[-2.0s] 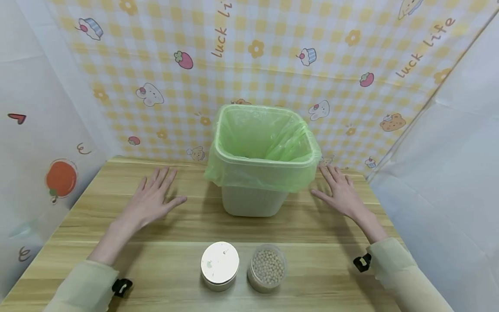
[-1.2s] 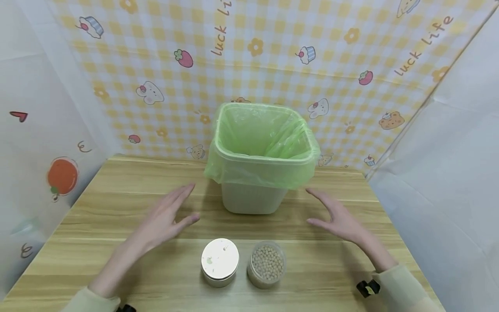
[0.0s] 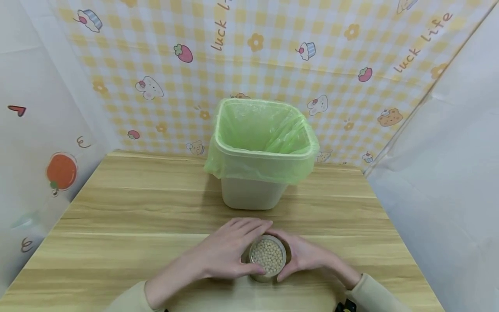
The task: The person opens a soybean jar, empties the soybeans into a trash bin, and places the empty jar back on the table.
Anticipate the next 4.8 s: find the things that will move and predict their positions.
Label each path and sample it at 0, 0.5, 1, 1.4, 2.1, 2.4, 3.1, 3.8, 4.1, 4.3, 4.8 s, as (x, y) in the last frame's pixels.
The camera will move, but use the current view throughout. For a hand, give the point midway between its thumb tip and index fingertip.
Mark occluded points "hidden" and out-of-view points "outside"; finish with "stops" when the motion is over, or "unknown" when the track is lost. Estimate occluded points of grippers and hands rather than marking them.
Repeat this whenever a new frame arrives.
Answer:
clear plastic jar: (267, 259) (268, 260) (271, 259) (273, 256) (276, 249) (276, 257) (274, 250) (277, 254) (276, 259) (274, 254) (277, 240)
clear plastic lid: (267, 256) (268, 257) (270, 256) (273, 252) (275, 245) (277, 249) (272, 246) (279, 242) (277, 249) (273, 245) (275, 236)
left hand: (266, 248) (270, 253) (272, 255) (274, 254) (275, 250) (271, 250) (277, 249) (270, 238) (272, 244) (276, 247) (280, 237)
right hand: (266, 256) (263, 261) (266, 260) (268, 258) (270, 249) (273, 256) (267, 249) (273, 249) (272, 255) (270, 252) (269, 243)

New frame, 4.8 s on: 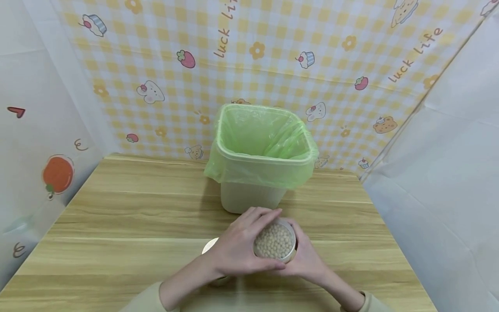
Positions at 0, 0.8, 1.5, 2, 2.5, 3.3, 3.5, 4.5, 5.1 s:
clear plastic jar: (277, 244) (296, 228) (340, 196) (348, 157) (338, 129) (308, 115) (305, 116) (295, 114) (292, 116)
clear plastic lid: (274, 240) (270, 235) (278, 257) (279, 269) (274, 276) hidden hidden (264, 276) (264, 276)
left hand: (281, 240) (275, 234) (278, 255) (276, 271) (272, 273) (279, 274) (281, 268) (253, 228) (232, 218)
right hand: (270, 246) (290, 232) (336, 194) (344, 152) (333, 124) (305, 110) (301, 110) (292, 112) (290, 114)

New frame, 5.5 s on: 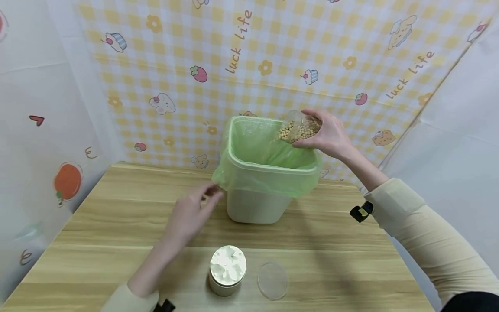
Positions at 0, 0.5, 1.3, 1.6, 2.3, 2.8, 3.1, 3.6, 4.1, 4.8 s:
clear plastic jar: (299, 128) (295, 130) (295, 130) (295, 129) (293, 128) (292, 128) stops
left hand: (217, 190) (227, 149) stops
right hand: (296, 127) (292, 128) (291, 127) (290, 127) (289, 127) stops

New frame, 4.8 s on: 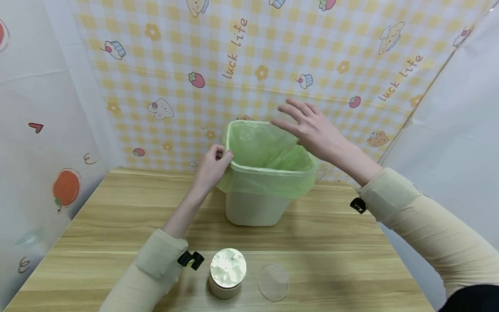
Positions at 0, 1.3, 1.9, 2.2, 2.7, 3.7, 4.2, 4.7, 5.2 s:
clear plastic jar: (285, 133) (332, 133) (341, 198) (321, 235) (311, 258) stops
left hand: (227, 154) (227, 153) (228, 152) (228, 151) (227, 150) (212, 160) (210, 186) (224, 225) (232, 257)
right hand: (283, 131) (333, 130) (341, 199) (323, 236) (314, 260) (287, 247) (245, 260) (231, 267) (226, 272)

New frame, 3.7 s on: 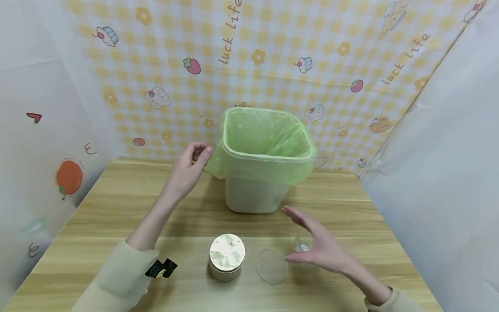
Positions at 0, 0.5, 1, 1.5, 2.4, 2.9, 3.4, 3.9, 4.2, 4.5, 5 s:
clear plastic jar: (226, 263) (226, 263) (226, 261) (229, 259) (236, 248) (240, 242) (242, 249) (243, 252) (245, 244) (245, 244) (240, 261)
shiny gold metal lid: (227, 252) (227, 252) (228, 251) (228, 250) (232, 240) (236, 233) (242, 235) (242, 241) (242, 234) (243, 234) (241, 248)
left hand: (207, 149) (206, 175) (220, 213) (229, 245) (235, 239) (239, 232) (236, 236) (240, 243) (242, 238) (240, 238) (240, 249)
right hand: (283, 234) (241, 248) (229, 254) (224, 259) (227, 248) (232, 242) (238, 245) (238, 250) (238, 242) (239, 244) (238, 257)

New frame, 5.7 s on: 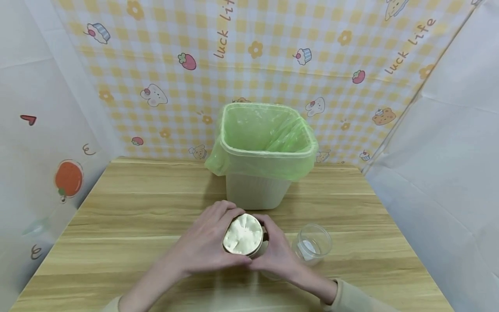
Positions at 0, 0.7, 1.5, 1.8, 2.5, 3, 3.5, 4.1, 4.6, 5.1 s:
clear plastic jar: (246, 243) (245, 253) (248, 238) (247, 233) (244, 249) (244, 249) (247, 235) (279, 223) (310, 213) (330, 198)
shiny gold metal lid: (242, 235) (244, 240) (244, 229) (242, 225) (242, 236) (239, 241) (236, 226) (219, 224) (221, 240) (215, 245)
left hand: (245, 240) (243, 239) (246, 234) (243, 229) (238, 235) (244, 243) (240, 229) (221, 223) (221, 238) (213, 245)
right hand: (239, 242) (241, 248) (239, 238) (240, 235) (240, 245) (237, 247) (238, 236) (276, 224) (309, 215) (327, 200)

